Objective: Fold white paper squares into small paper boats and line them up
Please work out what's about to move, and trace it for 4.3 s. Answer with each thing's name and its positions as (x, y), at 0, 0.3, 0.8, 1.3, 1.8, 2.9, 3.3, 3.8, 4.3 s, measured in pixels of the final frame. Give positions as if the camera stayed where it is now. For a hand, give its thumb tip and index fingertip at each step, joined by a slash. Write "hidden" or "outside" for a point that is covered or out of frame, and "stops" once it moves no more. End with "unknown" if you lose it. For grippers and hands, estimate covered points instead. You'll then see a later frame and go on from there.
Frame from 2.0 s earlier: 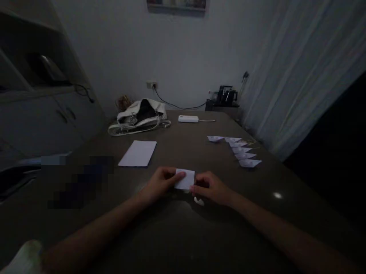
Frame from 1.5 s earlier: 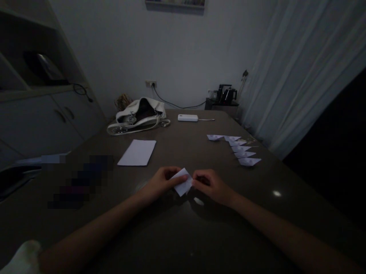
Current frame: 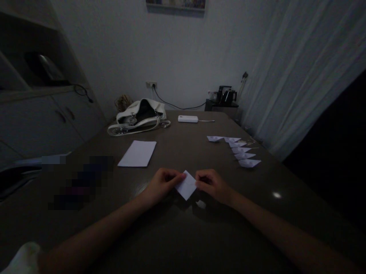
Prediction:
folded white paper: (186, 185) (187, 183) (188, 180) (189, 176) (188, 174) (190, 176) (186, 173) (187, 173) (186, 176)
left hand: (187, 175)/(185, 185) (186, 174)/(183, 186) (184, 173)/(178, 187) (185, 171)/(177, 184) (186, 176)/(180, 186) (189, 182)/(186, 195) (186, 179)/(181, 191) (186, 175)/(183, 184) (185, 176)/(183, 185)
right hand: (195, 184)/(200, 187) (196, 181)/(203, 186) (196, 179)/(203, 184) (197, 175)/(203, 181) (196, 174)/(202, 181) (194, 177)/(196, 184) (192, 181)/(196, 188) (194, 176)/(195, 186) (195, 185)/(192, 179)

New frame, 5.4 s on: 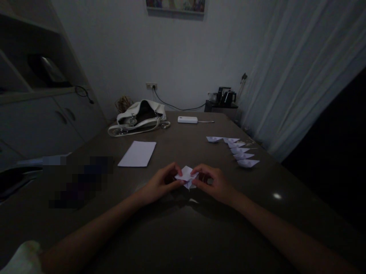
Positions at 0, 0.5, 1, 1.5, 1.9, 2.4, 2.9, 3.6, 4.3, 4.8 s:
folded white paper: (187, 177) (187, 179) (188, 182) (188, 181) (188, 181) (188, 182) (189, 183) (189, 184) (190, 186) (191, 186)
left hand: (185, 182)/(181, 178) (185, 185)/(184, 180) (186, 185)/(186, 183) (185, 178)/(184, 183) (186, 177)/(187, 172) (187, 179)/(188, 178) (188, 180)/(188, 180) (187, 180)/(191, 176) (187, 181)/(192, 178) (187, 181)/(191, 181)

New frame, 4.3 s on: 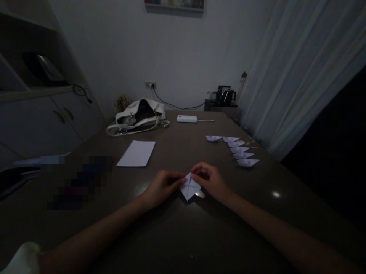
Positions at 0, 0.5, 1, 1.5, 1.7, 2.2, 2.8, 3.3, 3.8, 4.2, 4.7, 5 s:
folded white paper: (189, 186) (191, 186) (192, 182) (193, 181) (193, 180) (193, 179) (194, 180) (192, 192) stops
left hand: (186, 181)/(192, 178) (187, 181)/(190, 180) (184, 177)/(183, 184) (184, 175)/(183, 181) (184, 175)/(183, 180) (184, 178)/(186, 174) (184, 179)/(184, 179) (182, 195)/(184, 196) (182, 194)/(184, 197) (183, 193)/(183, 196) stops
right hand: (191, 177)/(192, 173) (191, 175)/(192, 177) (194, 172)/(194, 173) (195, 171)/(196, 172) (195, 171)/(196, 172) (195, 169)/(195, 169) (192, 176)/(193, 172) (194, 196)/(189, 197) (192, 193)/(190, 195) (191, 190)/(189, 191) (190, 188)/(189, 187) (190, 187)/(189, 187)

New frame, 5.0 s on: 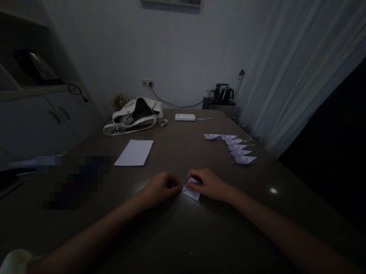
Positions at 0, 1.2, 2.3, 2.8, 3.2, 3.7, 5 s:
folded white paper: (192, 189) (192, 184) (187, 183) (187, 181) (187, 181) (187, 180) (185, 177)
left hand: (182, 188)/(181, 191) (188, 187)/(183, 185) (187, 178)/(188, 170) (185, 176)/(188, 168) (185, 176)/(187, 168) (185, 175)/(187, 170) (184, 172)/(186, 168)
right hand: (188, 185)/(187, 184) (189, 180)/(187, 177) (186, 178)/(191, 174) (188, 175)/(190, 176) (189, 177)/(189, 170) (188, 174)/(191, 175) (191, 169)/(192, 172)

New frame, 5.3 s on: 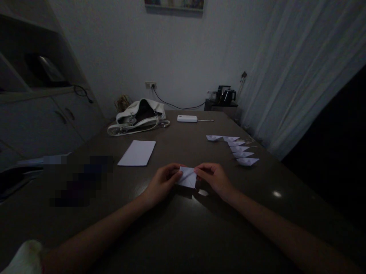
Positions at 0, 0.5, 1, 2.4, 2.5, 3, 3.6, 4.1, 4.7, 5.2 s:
left hand: (185, 173)/(187, 170) (187, 172)/(188, 169) (192, 175)/(194, 177) (189, 177)/(185, 185) (189, 177)/(185, 185) (188, 176)/(184, 186) (185, 172)/(180, 181) (185, 172)/(182, 171) stops
right hand: (193, 170)/(194, 174) (194, 170)/(193, 173) (193, 171)/(195, 175) (190, 177)/(191, 183) (190, 178)/(192, 183) (191, 175)/(194, 181) (195, 167)/(198, 179) (198, 163)/(199, 176) (197, 168)/(198, 173) (194, 174)/(191, 164)

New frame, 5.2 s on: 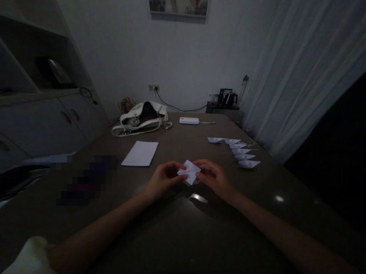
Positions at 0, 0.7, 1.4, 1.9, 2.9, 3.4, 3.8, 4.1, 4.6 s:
folded white paper: (189, 172) (190, 174) (191, 176) (191, 176) (191, 182) (189, 184) (190, 188) (193, 182) (195, 184)
left hand: (189, 177)/(186, 170) (186, 179)/(190, 166) (186, 177)/(190, 170) (185, 175)/(186, 179) (191, 178)/(188, 189) (191, 179)/(187, 192) (193, 182)/(188, 194) (190, 178)/(184, 191) (188, 179)/(183, 193)
right hand: (196, 175)/(193, 165) (194, 178)/(190, 167) (195, 175)/(192, 172) (194, 173)/(192, 172) (194, 174)/(192, 180) (194, 173)/(195, 181) (192, 180)/(193, 184) (196, 174)/(198, 178) (192, 182)/(195, 188)

